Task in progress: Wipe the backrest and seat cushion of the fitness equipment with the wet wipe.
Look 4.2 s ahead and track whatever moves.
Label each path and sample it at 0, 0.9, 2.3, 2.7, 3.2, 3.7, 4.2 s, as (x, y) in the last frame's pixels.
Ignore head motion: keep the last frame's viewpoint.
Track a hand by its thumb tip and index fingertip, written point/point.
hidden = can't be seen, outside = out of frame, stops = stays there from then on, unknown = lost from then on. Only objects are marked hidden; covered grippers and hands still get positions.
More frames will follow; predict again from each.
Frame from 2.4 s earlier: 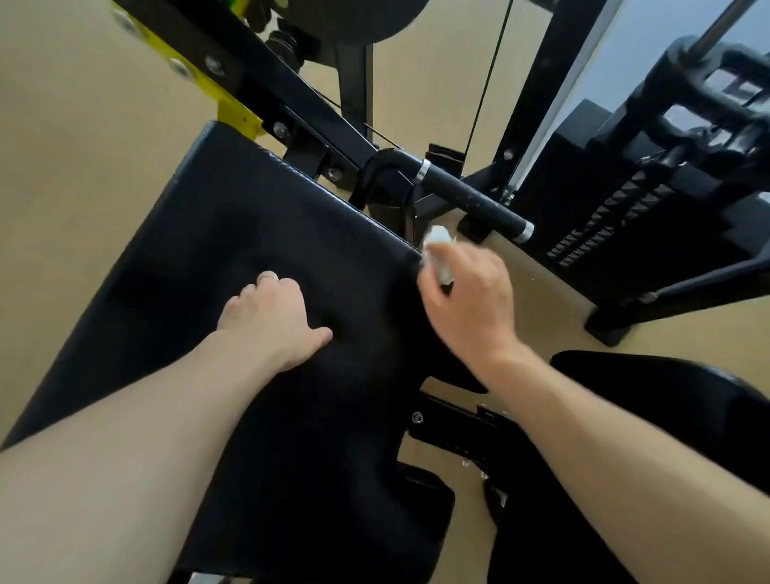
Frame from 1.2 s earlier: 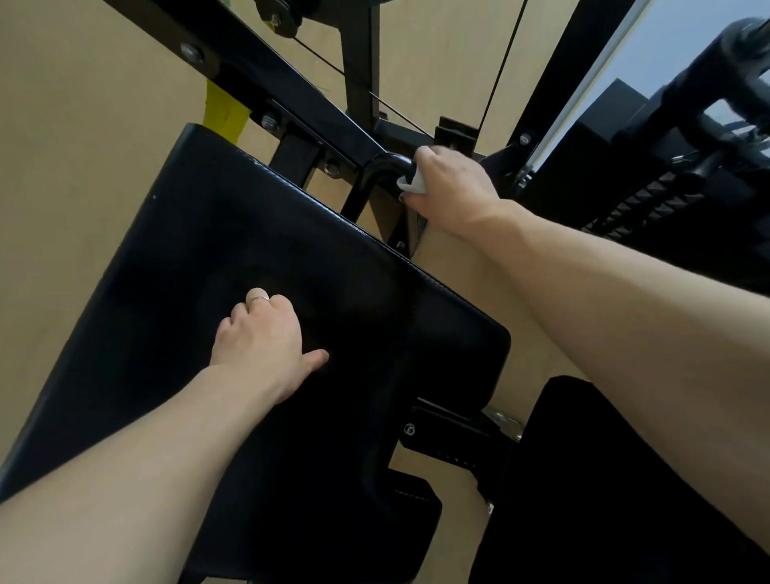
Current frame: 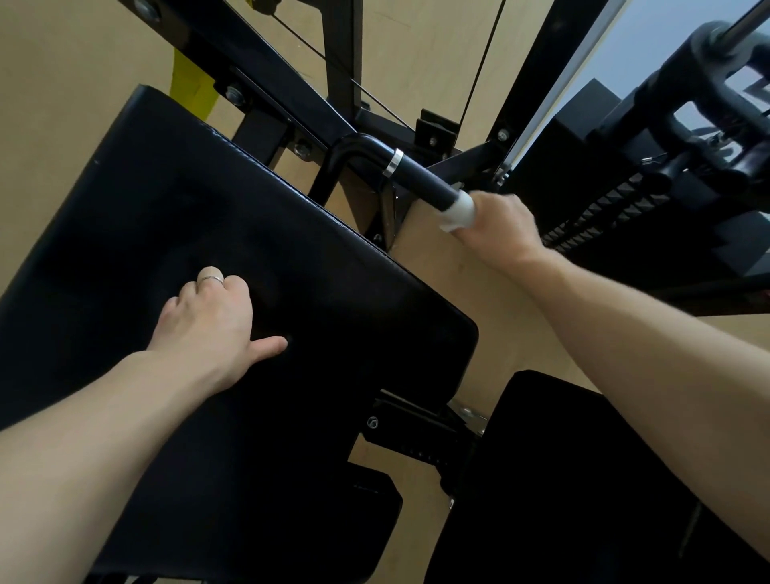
white wet wipe: (457, 212) (291, 310) (214, 322) (261, 269) (321, 336) (236, 454) (146, 538)
left hand: (291, 337)/(232, 302) (204, 360)/(183, 328) (95, 552)/(75, 466) (94, 551)/(77, 466) (81, 560)/(75, 467) (29, 576)/(69, 479) outside/(7, 510)
right hand: (446, 225)/(459, 213) (283, 320)/(290, 346) (174, 348)/(190, 306) (228, 289)/(246, 241) (284, 351)/(306, 307) (198, 472)/(220, 418) (95, 564)/(136, 497)

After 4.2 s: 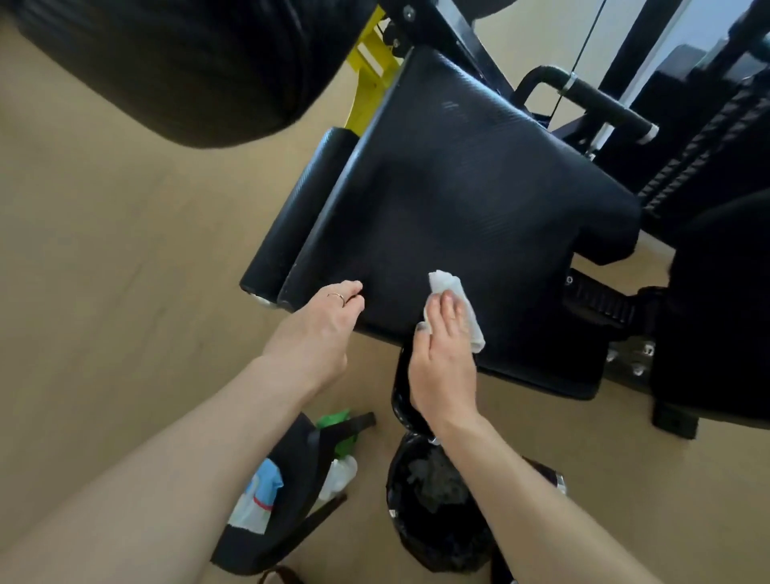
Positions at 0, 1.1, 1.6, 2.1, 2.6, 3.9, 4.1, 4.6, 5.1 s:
white wet wipe: (455, 307) (379, 295) (279, 276) (304, 256) (303, 263) (321, 207) (302, 268) (310, 255) (351, 151)
left hand: (333, 325)/(363, 287) (304, 295)/(312, 300) (219, 207)/(255, 193) (293, 178)/(323, 176) (297, 237)/(309, 247) (301, 246)/(337, 230) (277, 296)/(303, 296) (290, 285)/(311, 281) (339, 176)/(369, 163)
right hand: (426, 320)/(437, 288) (351, 304)/(374, 279) (251, 260)/(289, 256) (275, 266)/(313, 261) (286, 255)/(312, 237) (288, 304)/(338, 311) (300, 328)/(330, 295) (303, 302)/(330, 280) (295, 298)/(323, 298)

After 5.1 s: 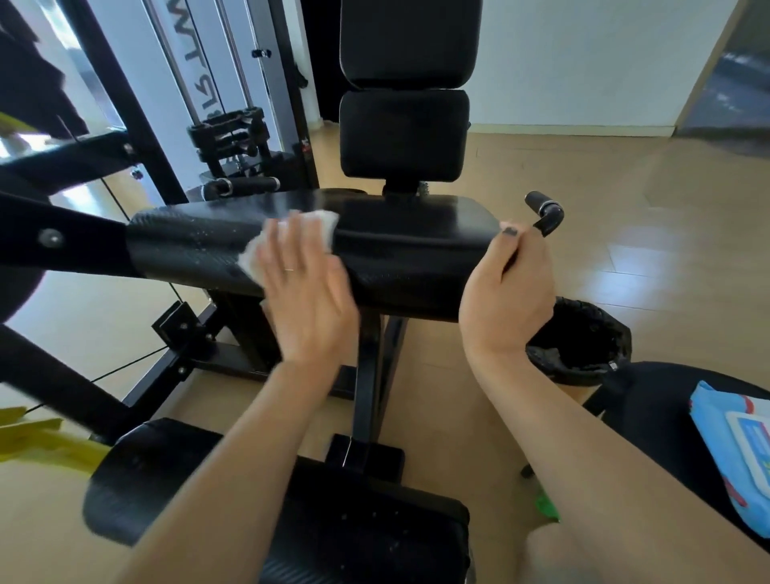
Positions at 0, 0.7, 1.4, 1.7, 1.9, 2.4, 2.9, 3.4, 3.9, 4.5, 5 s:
white wet wipe: (289, 244) (150, 219) (161, 222) (196, 240) (218, 251) (273, 280) (465, 309) (390, 291) (477, 248) (500, 296) (437, 525)
left hand: (324, 255)/(315, 224) (153, 229)/(151, 205) (176, 248)/(149, 226) (160, 262)/(175, 256) (232, 273)/(252, 262) (222, 259)/(238, 250) (426, 261)/(459, 296) (349, 256)/(365, 273) (527, 276)/(507, 225) (473, 323)/(522, 306) (426, 544)/(454, 497)
right hand: (521, 236)/(502, 230) (520, 241)/(505, 225) (517, 244)/(503, 230) (517, 240)/(506, 225) (516, 240)/(504, 227) (511, 241)/(499, 234) (512, 234)/(485, 222) (544, 244)/(519, 241) (561, 258)/(513, 245) (526, 330)/(490, 330) (453, 485)/(427, 506)

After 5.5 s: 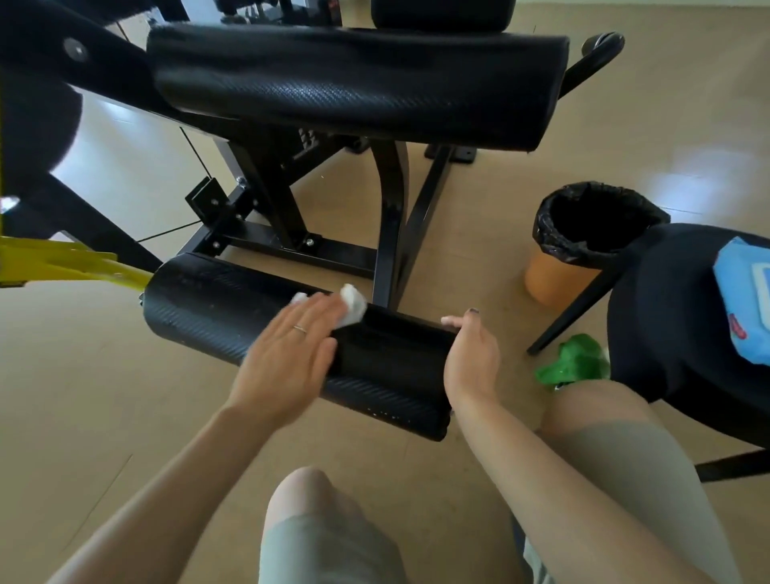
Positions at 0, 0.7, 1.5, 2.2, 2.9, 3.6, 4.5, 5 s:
white wet wipe: (337, 306) (289, 291) (339, 310) (282, 289) (275, 269) (400, 318) (384, 311) (424, 345)
black cylindrical roller pad: (303, 347) (303, 347) (310, 344) (319, 347) (306, 340) (307, 333) (325, 341) (326, 343)
left hand: (330, 335)/(339, 301) (313, 323)/(319, 293) (366, 342)/(362, 303) (305, 322)/(304, 288) (283, 289)/(294, 271) (427, 373)/(430, 325) (381, 342)/(390, 308) (406, 379)/(428, 333)
right hand: (476, 315)/(440, 318) (478, 312)/(440, 316) (461, 317)/(442, 313) (451, 317)/(436, 312) (455, 325)/(437, 315) (460, 318)/(437, 318) (489, 314)/(454, 312) (468, 323)/(446, 328)

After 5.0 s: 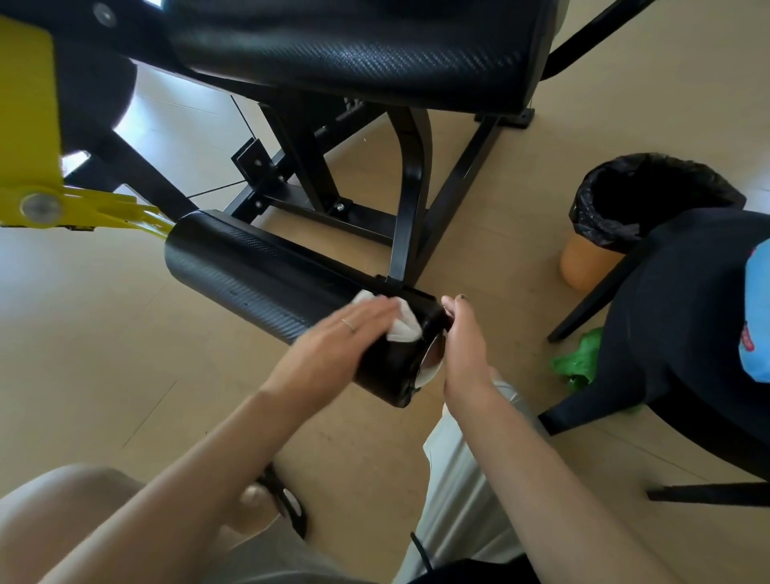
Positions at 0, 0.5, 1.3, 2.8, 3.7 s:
white wet wipe: (392, 315) (338, 289) (264, 246) (306, 248) (388, 292)
left hand: (370, 346)/(398, 304) (322, 307)/(344, 278) (262, 263)/(263, 242) (315, 269)/(326, 248) (388, 323)/(418, 298)
right hand: (447, 299)/(426, 302) (413, 328)/(435, 298) (429, 303)/(445, 288) (417, 329)/(430, 295) (437, 322)/(439, 295)

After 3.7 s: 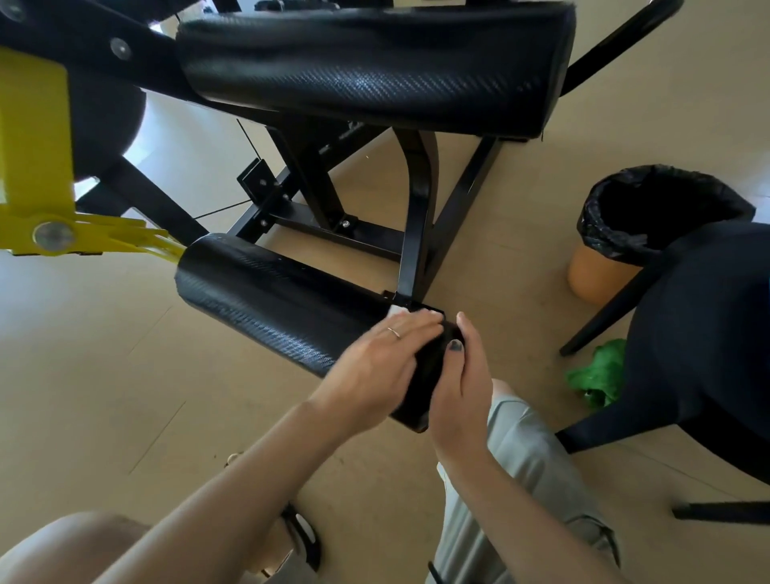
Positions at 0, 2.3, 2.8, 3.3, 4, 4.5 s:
white wet wipe: (407, 314) (268, 277) (224, 261) (267, 296) (356, 346) (386, 348)
black cylindrical roller pad: (313, 323) (310, 323) (304, 318) (302, 317) (293, 314) (293, 312)
left hand: (408, 346)/(437, 319) (256, 280)/(265, 264) (217, 253)/(222, 239) (272, 277)/(279, 278) (362, 327)/(374, 299) (388, 323)/(398, 319)
right hand: (458, 344)/(457, 315) (459, 340)/(466, 315) (452, 354)/(462, 324) (450, 350)/(460, 323) (461, 351)/(467, 327) (442, 369)/(469, 342)

